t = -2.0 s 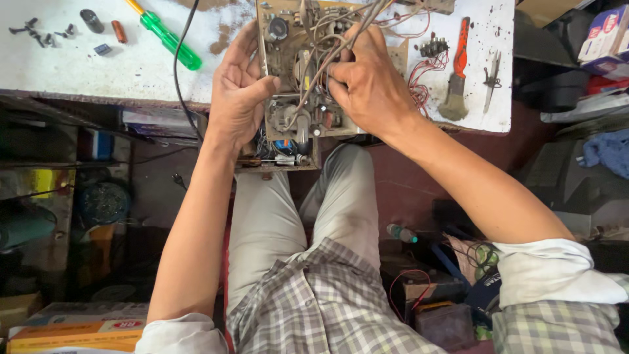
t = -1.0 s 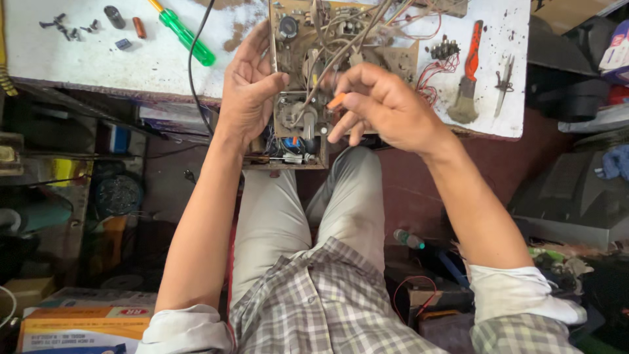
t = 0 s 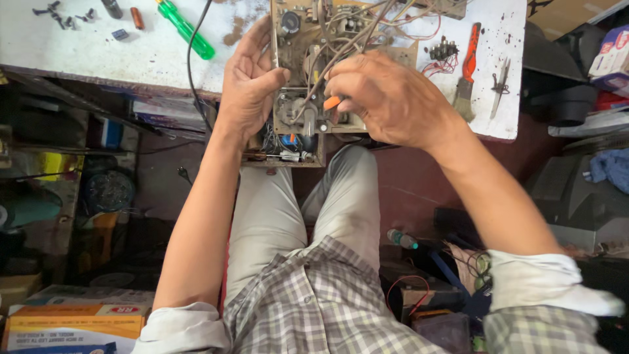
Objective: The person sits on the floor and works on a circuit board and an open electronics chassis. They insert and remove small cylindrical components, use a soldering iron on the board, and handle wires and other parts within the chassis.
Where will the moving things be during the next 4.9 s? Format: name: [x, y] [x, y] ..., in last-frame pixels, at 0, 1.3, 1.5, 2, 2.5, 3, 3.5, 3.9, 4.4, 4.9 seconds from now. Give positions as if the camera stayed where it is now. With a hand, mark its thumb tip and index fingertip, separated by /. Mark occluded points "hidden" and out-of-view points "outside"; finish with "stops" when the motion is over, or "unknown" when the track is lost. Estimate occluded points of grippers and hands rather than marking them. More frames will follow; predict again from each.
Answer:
small orange capacitor: [332, 102] [339, 73] [338, 75] hidden hidden hidden hidden hidden hidden hidden
right hand: [336, 108]/[333, 85] [342, 75]/[340, 67] [344, 78]/[341, 73] [338, 76]/[338, 65] [339, 77]/[337, 68] [339, 78]/[339, 70] [340, 81]/[341, 71] [340, 78]/[338, 68] stops

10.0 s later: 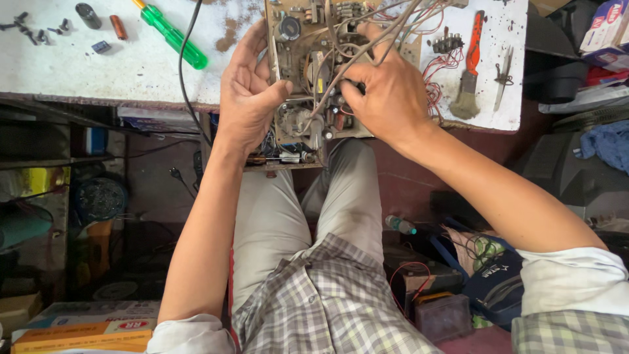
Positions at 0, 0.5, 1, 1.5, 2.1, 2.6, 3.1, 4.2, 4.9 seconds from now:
small orange capacitor: hidden hidden hidden hidden [403, 114] [389, 101] [349, 92] [335, 74] [336, 74]
right hand: [347, 86]/[341, 77] [346, 84]/[344, 73] [345, 85]/[344, 75] [345, 87]/[345, 77] [414, 121]/[408, 104] [395, 105]/[396, 84] [354, 101]/[355, 78] [341, 85]/[335, 73] [342, 87]/[336, 75]

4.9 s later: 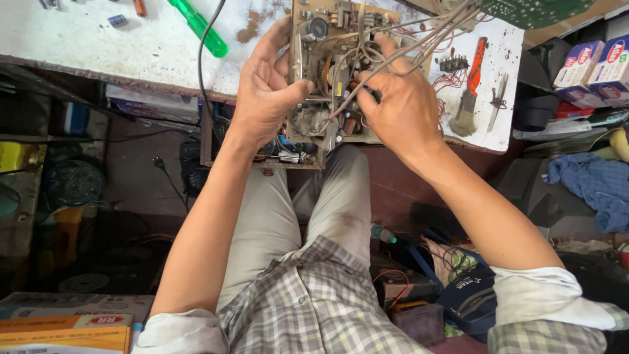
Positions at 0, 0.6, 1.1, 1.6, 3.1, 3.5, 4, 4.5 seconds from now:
large dusty circuit board: [357, 72] [360, 73] [363, 75] [364, 76] [364, 75] [365, 74] [366, 73] [370, 77]
small orange capacitor: [359, 79] hidden hidden [360, 83] [360, 85] [360, 85] [360, 84] [396, 113]
right hand: [363, 91]/[358, 80] [366, 89]/[355, 84] [363, 88]/[358, 85] [364, 87]/[362, 85] [371, 95]/[363, 87] [371, 91]/[369, 92] [369, 91]/[364, 86] [411, 125]/[410, 109]

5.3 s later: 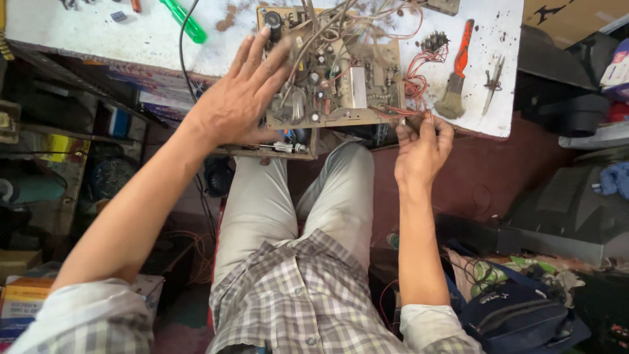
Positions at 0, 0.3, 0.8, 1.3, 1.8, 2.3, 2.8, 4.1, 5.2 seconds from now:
large dusty circuit board: [332, 67] [345, 62] [334, 7] outside outside outside stops
small orange capacitor: [428, 115] [471, 97] [342, 74] [317, 33] [311, 30] stops
left hand: [281, 138]/[289, 60] [285, 117]/[264, 29] outside outside outside outside outside outside outside
right hand: [429, 119]/[432, 117] [472, 107]/[471, 98] [346, 81]/[353, 79] [313, 42]/[322, 43] [310, 42]/[314, 43] [307, 41]/[311, 46] [303, 39]/[307, 43] [302, 34]/[305, 42] [305, 33]/[310, 44]

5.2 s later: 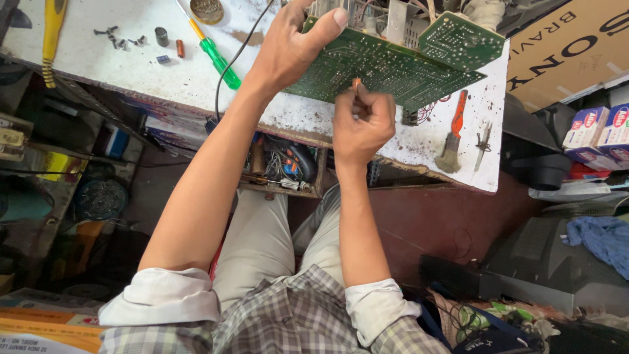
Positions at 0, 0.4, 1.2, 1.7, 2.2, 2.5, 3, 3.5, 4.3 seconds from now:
small orange capacitor: [357, 85] [356, 118] [245, 215] [247, 212] [266, 212] stops
dark slim metal hand tool: hidden hidden [282, 169] [277, 162] [277, 213] [275, 215] [278, 213] [289, 205] [282, 209]
left hand: [337, 20]/[335, 1] [302, 42]/[272, 18] [244, 221]/[247, 209] [245, 219]/[247, 210] [263, 214]/[266, 207] [264, 213]/[266, 207] [264, 210]/[267, 206] [260, 210]/[265, 203] [260, 209]/[271, 209]
right hand: [351, 89]/[354, 98] [354, 127]/[362, 125] [280, 173]/[284, 162] [282, 172]/[285, 168] [275, 231]/[271, 214] [274, 231]/[271, 213] [274, 225]/[277, 217] [282, 219]/[281, 210] [279, 219]/[281, 210]

